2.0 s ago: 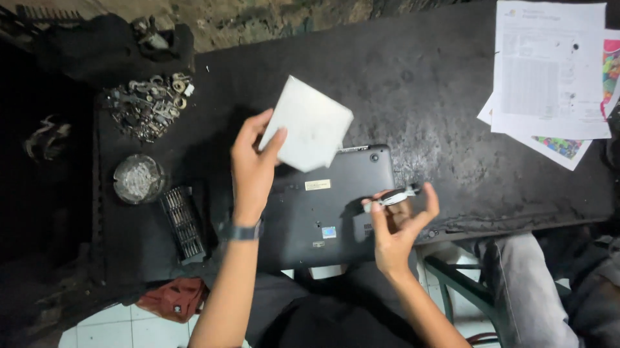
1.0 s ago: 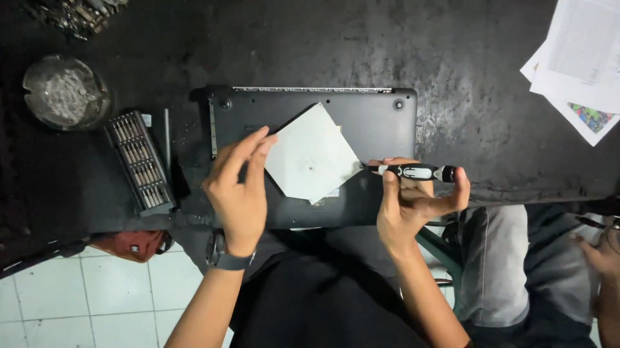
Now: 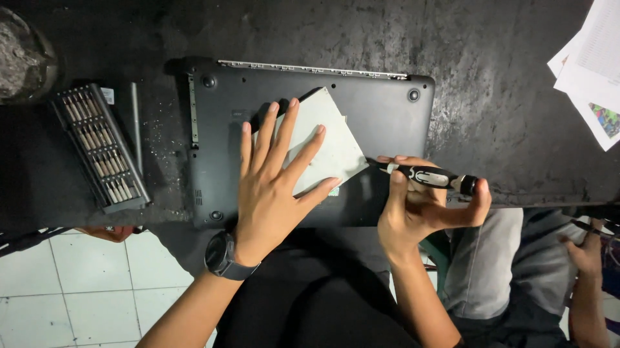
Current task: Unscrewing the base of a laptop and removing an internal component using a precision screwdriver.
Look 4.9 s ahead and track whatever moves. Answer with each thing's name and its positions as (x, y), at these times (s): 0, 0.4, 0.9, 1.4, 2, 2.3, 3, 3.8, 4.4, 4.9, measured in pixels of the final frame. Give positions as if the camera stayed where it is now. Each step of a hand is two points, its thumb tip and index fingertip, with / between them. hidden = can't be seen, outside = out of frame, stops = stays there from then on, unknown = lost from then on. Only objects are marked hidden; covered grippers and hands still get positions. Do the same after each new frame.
black and white precision screwdriver: (424, 176) (423, 176) (395, 180) (391, 186) (397, 183) (401, 180) (404, 176) (408, 180) (413, 176) (424, 171)
right hand: (405, 169)/(471, 185) (407, 167)/(473, 185) (373, 171)/(425, 194) (381, 186)/(417, 198) (376, 178)/(433, 195) (376, 175)/(435, 187) (385, 174)/(442, 180) (385, 170)/(447, 188) (382, 173)/(456, 182) (394, 170)/(472, 173)

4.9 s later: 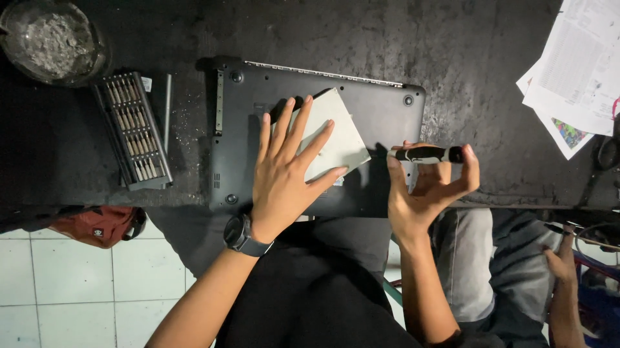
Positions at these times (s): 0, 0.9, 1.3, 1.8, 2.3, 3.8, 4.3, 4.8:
silver optical disc drive: (320, 138) (320, 138) (320, 138) (320, 138) (320, 138) (320, 138) (325, 149) (329, 163)
black and white precision screwdriver: (420, 154) (423, 155) (435, 160) (432, 176) (429, 169) (411, 149) (435, 127) (422, 126)
left hand: (345, 167)/(335, 121) (344, 167)/(336, 121) (344, 169)/(340, 147) (367, 200)/(360, 197) (361, 192)/(358, 187) (242, 93)/(241, 84) (344, 175)/(341, 124) (359, 177)/(362, 133)
right hand: (394, 157)/(460, 150) (395, 156)/(465, 152) (413, 164)/(492, 149) (406, 183)/(484, 161) (405, 175)/(484, 154) (388, 156)/(450, 135) (411, 131)/(491, 123) (401, 125)/(474, 116)

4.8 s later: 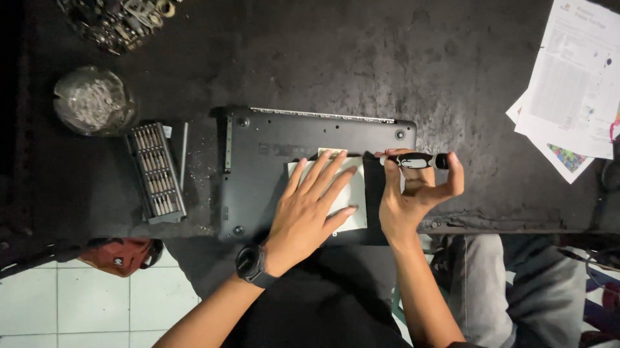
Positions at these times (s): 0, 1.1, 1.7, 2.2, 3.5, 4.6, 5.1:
black and white precision screwdriver: (410, 160) (385, 154) (384, 151) (391, 151) (387, 150) (396, 147) (433, 168)
right hand: (392, 160)/(456, 152) (370, 163)/(411, 143) (377, 162)/(410, 139) (378, 162)/(422, 140) (368, 162)/(415, 135) (383, 158)/(427, 133) (416, 170)/(486, 152)

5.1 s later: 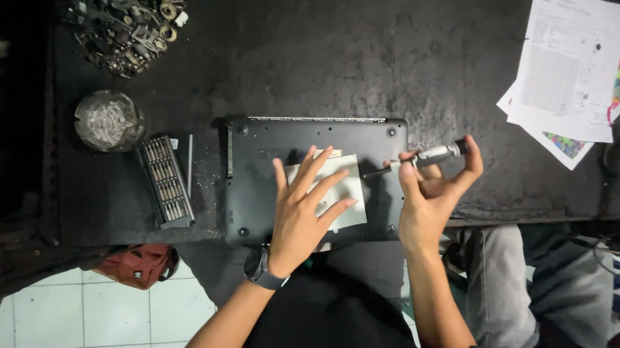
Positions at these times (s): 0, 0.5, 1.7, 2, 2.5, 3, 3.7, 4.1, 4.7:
silver optical disc drive: (325, 194) (325, 194) (329, 192) (355, 177) (362, 171) stops
black and white precision screwdriver: (421, 159) (407, 176) (408, 163) (428, 188) (411, 213) (408, 209) (407, 207) (409, 203) (383, 227)
left hand: (357, 200)/(348, 173) (345, 202)/(344, 201) (311, 225)/(320, 196) (353, 217)/(343, 181) (352, 212)/(351, 183) stops
right hand: (406, 162)/(470, 140) (392, 181)/(449, 160) (394, 166)/(453, 152) (408, 186)/(480, 182) (389, 212)/(446, 199) (387, 210)/(443, 195) (391, 210)/(443, 196) (392, 204)/(448, 188) (363, 227)/(412, 228)

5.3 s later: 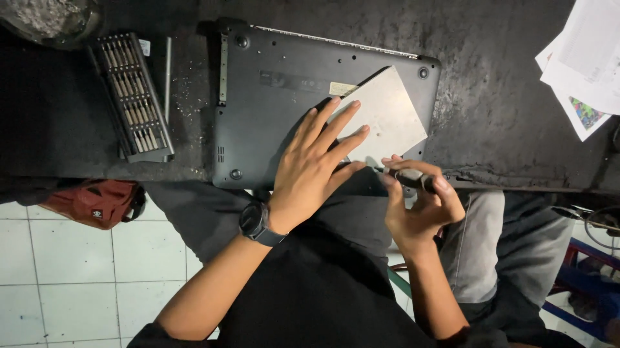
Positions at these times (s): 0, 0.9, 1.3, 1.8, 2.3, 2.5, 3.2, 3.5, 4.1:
black and white precision screwdriver: (408, 177) (425, 174) (427, 175) (426, 174) (434, 173) (436, 173) (457, 169) (473, 160) (474, 162)
left hand: (365, 163)/(369, 129) (367, 163)/(371, 129) (366, 163)/(370, 129) (366, 163)/(369, 128) (367, 164)/(369, 129) (367, 164)/(370, 129) (366, 163)/(370, 128) (371, 170)/(377, 126) (358, 179)/(361, 181)
right hand: (388, 175)/(442, 176) (389, 175)/(453, 173) (389, 174)/(450, 173) (391, 178)/(452, 175) (392, 177)/(457, 172) (393, 176)/(458, 172) (399, 172)/(485, 163) (418, 167)/(511, 158) (405, 172)/(489, 144)

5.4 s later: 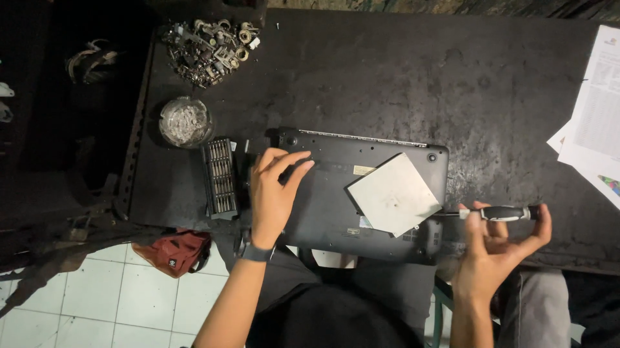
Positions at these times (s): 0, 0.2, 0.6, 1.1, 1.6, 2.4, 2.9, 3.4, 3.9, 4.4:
silver optical disc drive: (393, 194) (393, 194) (393, 194) (393, 194) (386, 201) (362, 284) (374, 293) (369, 276) (363, 291) (364, 277)
black and white precision screwdriver: (494, 213) (478, 194) (455, 189) (450, 192) stops
left hand: (309, 165)/(309, 155) (312, 212)/(321, 195) unknown
right hand: (472, 214)/(539, 209) (473, 204)/(530, 184) (463, 202)/(505, 180) (451, 202)/(480, 184) (391, 215)/(428, 194) (384, 311)/(382, 257) (391, 312)/(378, 273) (394, 271)/(400, 274) (398, 294)/(398, 289) (399, 274)/(400, 279)

